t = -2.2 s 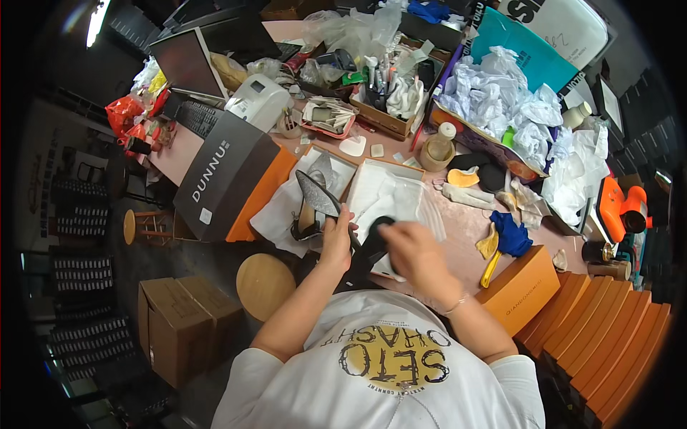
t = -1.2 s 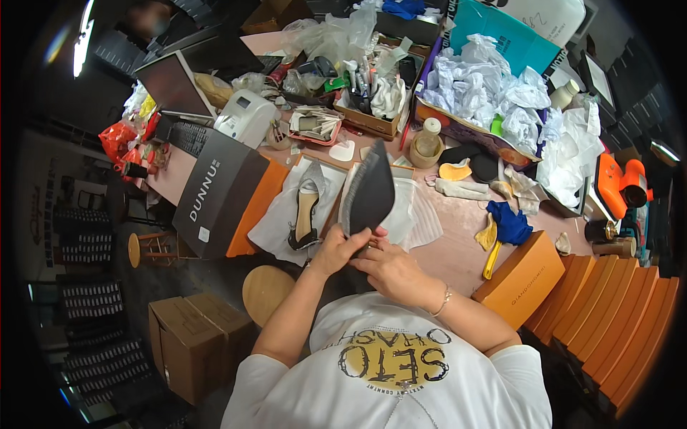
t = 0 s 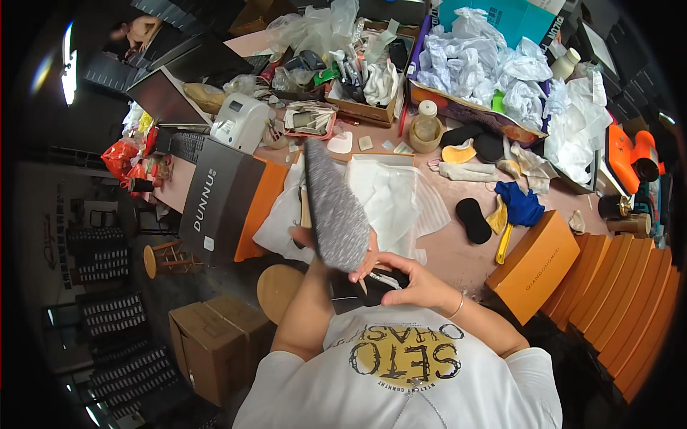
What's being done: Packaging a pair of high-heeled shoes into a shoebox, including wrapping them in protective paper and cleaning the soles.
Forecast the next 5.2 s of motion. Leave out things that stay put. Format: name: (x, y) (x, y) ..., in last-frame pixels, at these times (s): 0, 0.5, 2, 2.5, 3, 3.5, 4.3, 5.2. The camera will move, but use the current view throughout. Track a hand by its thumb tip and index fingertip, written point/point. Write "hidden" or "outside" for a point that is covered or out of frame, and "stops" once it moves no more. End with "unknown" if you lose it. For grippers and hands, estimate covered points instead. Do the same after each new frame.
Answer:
silver and black high-heeled shoe: (341, 231) (331, 291) (427, 286) (377, 290) (401, 297) (428, 305) (449, 216) (417, 219)
silver and black high-heeled shoe: (304, 204) (304, 204) (304, 204) (304, 204) (304, 204) (304, 204) (312, 200) (383, 223)
white dust bag with script logo: (384, 204) (384, 204) (403, 219) (359, 241) (411, 251) (436, 298) (458, 234) (443, 244)
left hand: (292, 228)/(369, 249) (325, 240)/(357, 225) (359, 244)/(367, 212) (330, 294)/(345, 287) (371, 300)/(393, 293) (407, 307)/(433, 285) (308, 216)/(301, 207) (359, 246)/(361, 228)
right hand: (382, 306)/(369, 257) (382, 283)/(389, 224) (473, 321)/(433, 289) (382, 298)/(374, 271) (381, 289)/(402, 275) (474, 307)/(492, 300) (487, 247)/(485, 232) (355, 275)/(385, 229)

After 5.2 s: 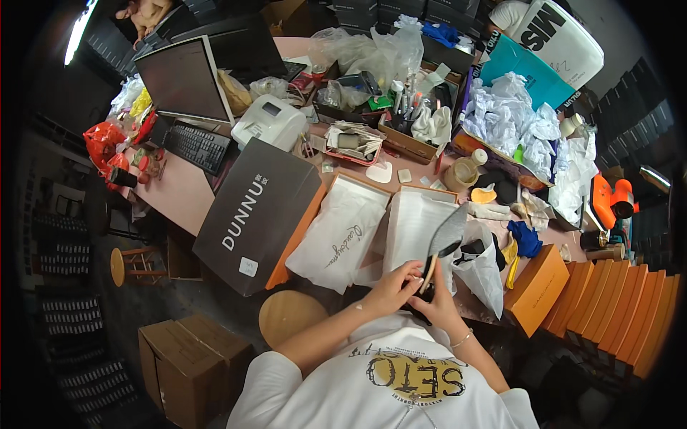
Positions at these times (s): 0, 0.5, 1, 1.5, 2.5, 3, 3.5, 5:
silver and black high-heeled shoe: (436, 253) (456, 272) (397, 280) (452, 283) (405, 288) (410, 286) (416, 273) hidden
white dust bag with script logo: (337, 236) (346, 231) (370, 259) (370, 254) (365, 224) (364, 261) (369, 231) (409, 247)
left hand: (414, 274)/(413, 257) (344, 188)/(344, 184) (359, 291)/(356, 280) (408, 282)/(403, 245) (359, 247)/(358, 237) (363, 243)/(368, 227) (372, 233)/(376, 216) (361, 260)/(375, 256)
right hand: (409, 303)/(436, 258) (467, 326)/(449, 286) (419, 307)/(403, 277) (490, 322)/(454, 291) (438, 322)/(411, 288) (446, 310)/(416, 289) (457, 291)/(414, 291) (378, 264)/(395, 236)

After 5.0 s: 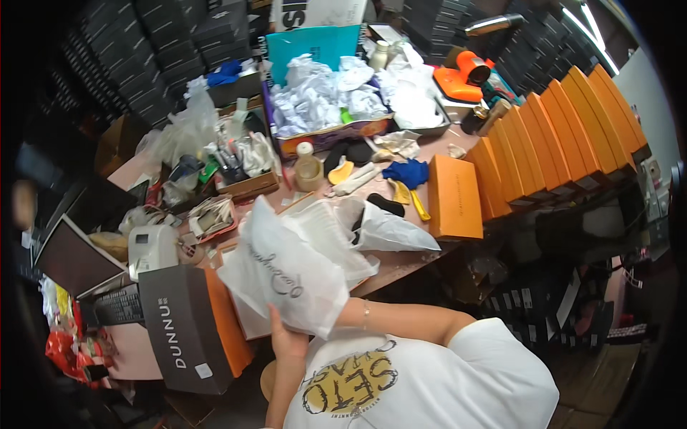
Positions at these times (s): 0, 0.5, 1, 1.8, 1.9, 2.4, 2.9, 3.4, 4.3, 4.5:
silver and black high-heeled shoe: hidden hidden hidden (356, 235) (361, 231) (374, 226) (342, 263) (310, 247) (284, 234) (281, 234)
white dust bag with script logo: (389, 230) (389, 230) (389, 230) (383, 236) (381, 234) (390, 218) (345, 257) (323, 261) (313, 251) (306, 256)
white dust bag with script logo: (284, 270) (311, 220) (311, 256) (322, 256) (320, 259) (304, 236) stops
white striped tissue paper: (356, 257) (356, 257) (356, 257) (356, 257) (356, 257) hidden hidden hidden (344, 252) (350, 237)
left hand: (271, 306)/(286, 292) (333, 276)/(316, 265) (300, 311)/(309, 309) (334, 275)/(318, 252) (332, 283)/(314, 259) (356, 253)/(332, 213) (308, 261)/(314, 235) (241, 263)/(252, 259) (338, 263)/(310, 255) (333, 267)/(307, 256)
right hand: (277, 300)/(272, 269) (360, 251)/(359, 221) (322, 272)/(310, 254) (365, 217)/(365, 206) (382, 213)/(380, 208) (426, 227)/(407, 218) (363, 237)/(351, 237) (348, 250)/(336, 217) (345, 248)/(348, 252) (338, 214)/(338, 220)

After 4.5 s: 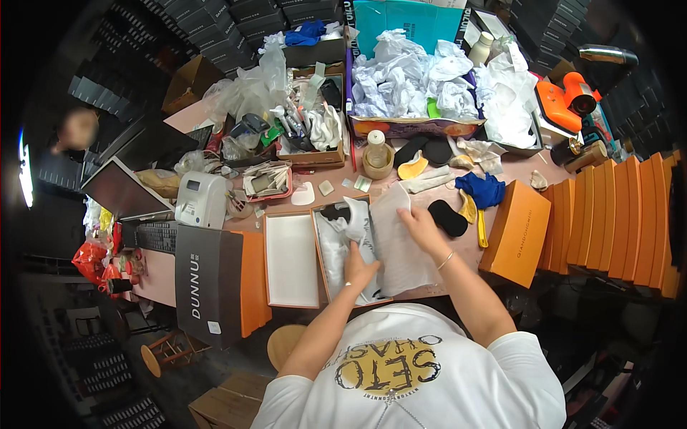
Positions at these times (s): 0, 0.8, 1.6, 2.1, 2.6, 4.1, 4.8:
orange shoebox lid with white inside: (292, 260) (292, 260) (292, 258) (262, 247) (370, 249) (535, 234) (535, 234)
white striped tissue paper: (401, 241) (389, 244) (393, 241) (352, 245) hidden hidden hidden
grey DUNNU shoebox lid: (201, 284) (201, 284) (201, 284) (201, 284) (201, 284) (278, 265) (255, 246)
left hand: (376, 261)/(355, 242) (374, 258)/(357, 245) (325, 282)/(320, 277) (271, 298)/(279, 295) (348, 281)/(335, 263) (271, 299)/(259, 280) (265, 280)/(289, 266)
right hand: (397, 214)/(396, 218) (381, 237)/(382, 232) (381, 214)/(378, 207) (348, 271)/(346, 242) (391, 245)/(393, 240) (313, 278)/(319, 247) (393, 245)/(393, 226)

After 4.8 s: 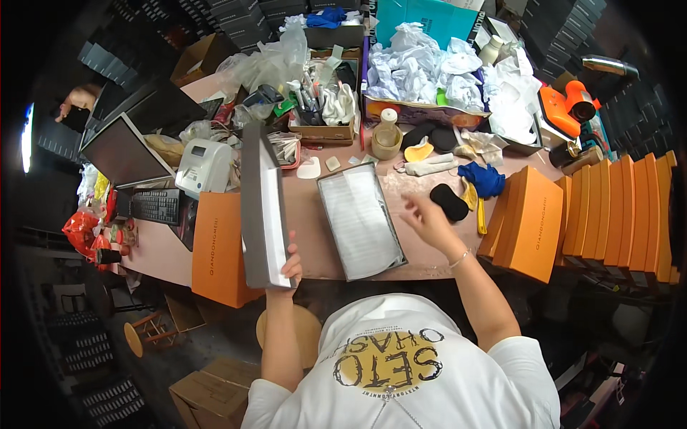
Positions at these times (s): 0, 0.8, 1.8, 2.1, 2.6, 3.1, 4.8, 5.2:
grey DUNNU shoebox lid: (261, 209) (305, 194) (548, 59) (539, 46) (551, 40) (579, 39) stops
left hand: (267, 246)/(293, 234) (282, 242)/(281, 223) (539, 91)/(532, 82) (541, 82)/(530, 71) (550, 67)/(542, 60) (576, 60)/(570, 52) (587, 58)/(582, 58) (587, 59)/(582, 58)
right hand: (398, 218)/(399, 201) (370, 237)/(376, 228) (556, 107)/(560, 107) (547, 105)/(553, 105) (535, 134)/(541, 129) (520, 153)/(522, 148) stops

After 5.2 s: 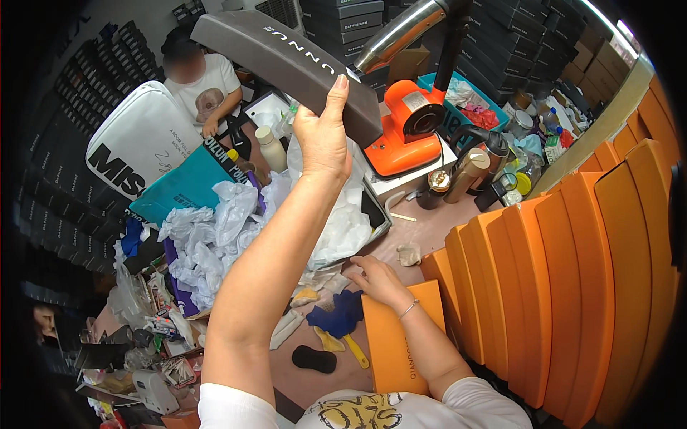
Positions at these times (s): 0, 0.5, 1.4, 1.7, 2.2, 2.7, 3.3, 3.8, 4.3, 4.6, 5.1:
grey DUNNU shoebox lid: (292, 66) (296, 69) (296, 69) (300, 68) (292, 69) (297, 68) (291, 68) (245, 123) (216, 399) outside outside
left hand: (342, 78)/(339, 80) (343, 76)/(342, 79) (342, 73)/(340, 75) (343, 71)/(341, 75) (334, 71)/(332, 72) (334, 78)/(329, 76) (331, 76)/(325, 73) (268, 162)/(267, 145) outside/(232, 419) outside outside
right hand: (353, 275)/(355, 261) (354, 275)/(356, 261) (353, 275)/(355, 261) (353, 275)/(355, 261) (353, 275)/(355, 261) (353, 275)/(354, 261) (354, 260)/(358, 238) (375, 159)/(383, 141) (287, 400)/(276, 398) outside outside

